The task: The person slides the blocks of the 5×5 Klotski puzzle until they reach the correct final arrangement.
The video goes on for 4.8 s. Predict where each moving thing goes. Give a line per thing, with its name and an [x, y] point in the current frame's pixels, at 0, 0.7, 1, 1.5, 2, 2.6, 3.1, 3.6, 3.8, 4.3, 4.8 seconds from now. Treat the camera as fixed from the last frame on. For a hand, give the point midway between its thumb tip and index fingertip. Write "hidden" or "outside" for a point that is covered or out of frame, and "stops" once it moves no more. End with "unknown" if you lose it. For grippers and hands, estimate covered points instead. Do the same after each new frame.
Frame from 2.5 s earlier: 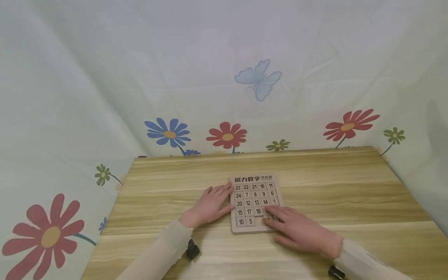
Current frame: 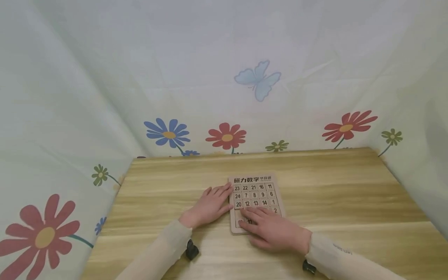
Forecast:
right hand: [238, 228] [238, 217] [237, 219] [236, 205] [235, 204] [235, 203] [235, 199] [240, 195] [245, 196] [239, 197] [254, 195]

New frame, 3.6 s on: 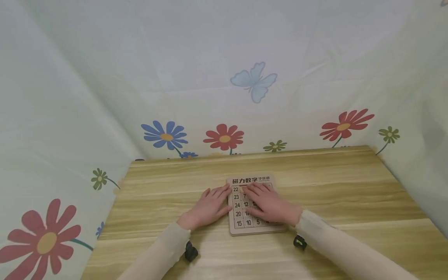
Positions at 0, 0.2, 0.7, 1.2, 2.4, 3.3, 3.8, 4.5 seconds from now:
right hand: [239, 196] [244, 197] [237, 198] [253, 196] [261, 194] [265, 194] [270, 208] [271, 214]

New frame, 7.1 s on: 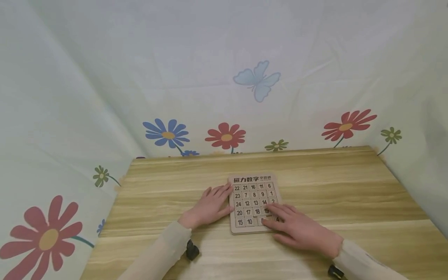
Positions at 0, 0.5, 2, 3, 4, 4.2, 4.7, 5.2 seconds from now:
number 15 tile: [240, 222] [240, 222] [249, 222] hidden hidden hidden [250, 221] [250, 221]
right hand: [262, 226] [260, 227] [247, 225] [236, 212] [235, 206] [236, 212] [233, 200] [233, 196]

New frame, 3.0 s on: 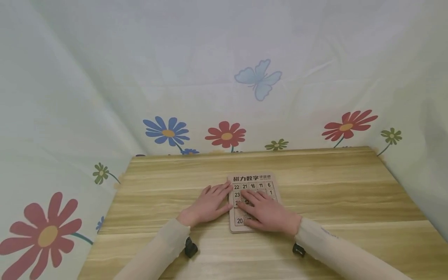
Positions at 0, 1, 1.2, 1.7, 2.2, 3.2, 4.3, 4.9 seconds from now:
right hand: [235, 211] [234, 205] [235, 211] [233, 199] [233, 195] [235, 199] [237, 195] [240, 195]

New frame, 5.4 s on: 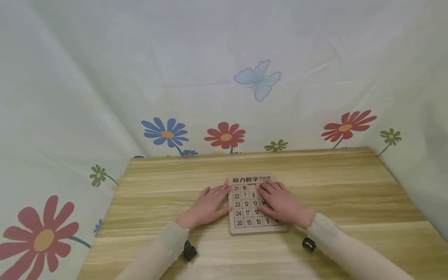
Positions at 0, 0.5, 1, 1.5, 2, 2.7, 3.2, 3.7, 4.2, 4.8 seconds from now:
right hand: [252, 195] [248, 196] [262, 194] [257, 195] [264, 201] [265, 200] [268, 207] [268, 211] [270, 215] [272, 221]

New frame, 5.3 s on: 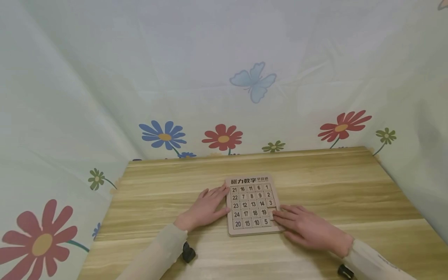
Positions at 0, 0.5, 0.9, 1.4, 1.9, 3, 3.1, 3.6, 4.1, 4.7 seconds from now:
right hand: [272, 223] [268, 222] [269, 230] [274, 226] [254, 229] [243, 231] [245, 231] [250, 230] [235, 232] [241, 228]

